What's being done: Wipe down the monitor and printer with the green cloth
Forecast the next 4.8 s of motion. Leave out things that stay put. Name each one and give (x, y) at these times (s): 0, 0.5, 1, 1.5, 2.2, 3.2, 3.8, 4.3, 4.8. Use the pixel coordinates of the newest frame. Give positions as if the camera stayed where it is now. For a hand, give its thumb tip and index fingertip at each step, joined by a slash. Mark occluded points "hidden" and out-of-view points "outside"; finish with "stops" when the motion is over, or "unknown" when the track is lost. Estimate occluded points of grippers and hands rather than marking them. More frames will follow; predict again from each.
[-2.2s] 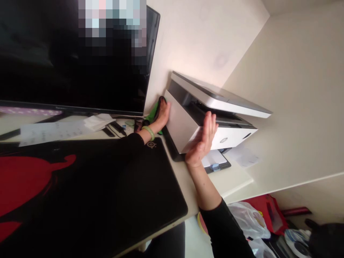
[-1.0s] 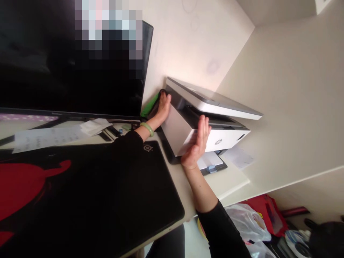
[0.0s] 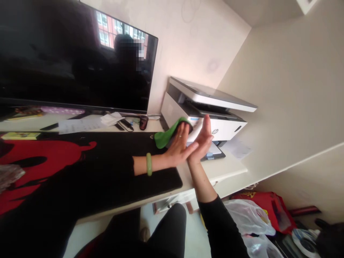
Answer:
green and grey cleaning cloth: (170, 133) (172, 135) (169, 137) (168, 142) (184, 160) (189, 161) (184, 159) (185, 134) (184, 143)
left hand: (197, 141)/(188, 123) (193, 148)/(185, 128) (187, 158)/(182, 137) (181, 165)/(183, 147) (189, 140)/(188, 137) (187, 159)/(187, 147) (187, 148)/(186, 155) (174, 124)/(175, 123) (178, 134)/(176, 132)
right hand: (212, 137)/(208, 115) (206, 162)/(198, 145) (201, 154)/(191, 142) (199, 153)/(187, 145) (196, 158)/(176, 156) (199, 154)/(192, 153) (177, 168)/(178, 150) (186, 139)/(177, 132) (186, 143)/(177, 138)

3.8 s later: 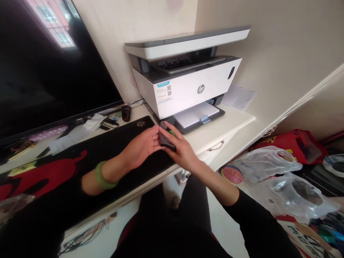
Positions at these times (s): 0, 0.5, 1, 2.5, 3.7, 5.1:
green and grey cleaning cloth: (167, 136) (163, 110) (166, 119) (165, 118) (189, 86) (171, 80)
left hand: (161, 124)/(167, 132) (146, 104)/(150, 102) (155, 113)/(154, 111) (159, 119)/(156, 114) (168, 122)/(157, 102) (169, 124)/(157, 101)
right hand: (166, 148)/(158, 130) (166, 114)/(154, 111) (169, 118)/(158, 117) (171, 120)/(157, 113) (180, 101)/(188, 75) (177, 93)/(163, 75)

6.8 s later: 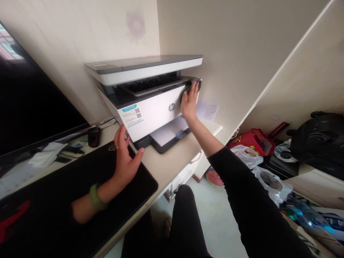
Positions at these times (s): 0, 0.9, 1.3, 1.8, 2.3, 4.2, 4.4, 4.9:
green and grey cleaning cloth: (189, 89) (198, 83) (197, 82) (196, 84) (188, 104) hidden (185, 111) (153, 119)
right hand: (184, 92)/(192, 80) (196, 89)/(194, 77) (196, 90)/(193, 78) (193, 95)/(194, 76) (186, 109)/(193, 94) unknown

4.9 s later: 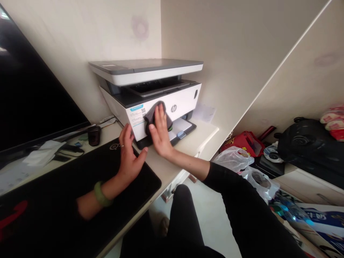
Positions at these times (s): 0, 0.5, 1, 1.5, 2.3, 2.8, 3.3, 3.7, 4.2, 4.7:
green and grey cleaning cloth: (157, 118) (163, 112) (159, 121) (142, 134) (170, 122) (140, 159) (235, 184) (217, 175) (207, 205) (238, 195)
left hand: (148, 148)/(131, 125) (146, 147)/(131, 125) (143, 147)/(131, 125) (129, 144)/(128, 126) (133, 145)/(131, 126) (124, 144)/(127, 126) (154, 161)/(161, 155) (178, 169)/(181, 150) (208, 184)/(209, 179) (213, 186)/(209, 187)
right hand: (150, 123)/(156, 103) (152, 114)/(165, 96) (150, 125)/(156, 105) (132, 156)/(129, 132) (174, 110)/(172, 110) (134, 148)/(135, 145) (224, 159)/(218, 162) (218, 160)/(219, 168) (212, 176)/(225, 185) (233, 175)/(232, 178)

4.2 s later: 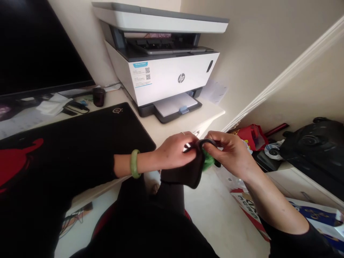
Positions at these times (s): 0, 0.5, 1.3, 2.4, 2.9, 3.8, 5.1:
green and grey cleaning cloth: (191, 166) (222, 163) (194, 142) (163, 109) (162, 111) (164, 116) (163, 121)
left hand: (197, 151)/(199, 148) (202, 155)/(198, 155) (161, 116)/(163, 116) (148, 119)/(151, 115) stops
right hand: (202, 143)/(211, 152) (222, 144)/(221, 149) (188, 137)/(186, 138) (154, 112)/(153, 108) (150, 116)/(156, 109) (159, 118)/(162, 120) (151, 117)/(159, 116)

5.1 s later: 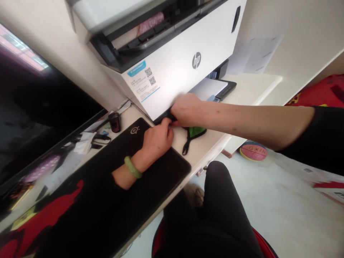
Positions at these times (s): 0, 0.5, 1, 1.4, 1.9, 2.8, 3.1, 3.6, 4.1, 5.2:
green and grey cleaning cloth: (188, 126) (191, 128) (196, 130) (195, 128) (225, 139) (217, 111) (238, 113) (220, 106) (224, 103) (225, 104)
left hand: (170, 129)/(170, 123) (168, 129)/(170, 122) (168, 129)/(171, 123) (167, 130)/(169, 125) (172, 124)/(181, 121) (188, 115)/(191, 106) (189, 115)/(195, 113) (198, 107)/(204, 105) stops
right hand: (172, 126)/(180, 121) (173, 124)/(180, 120) (186, 136)/(190, 130) (171, 129)/(182, 124) (212, 136)/(216, 134) (214, 118)/(204, 108) (237, 103)/(226, 98) (219, 104)/(210, 104) (220, 102)/(211, 102) (217, 98)/(212, 92)

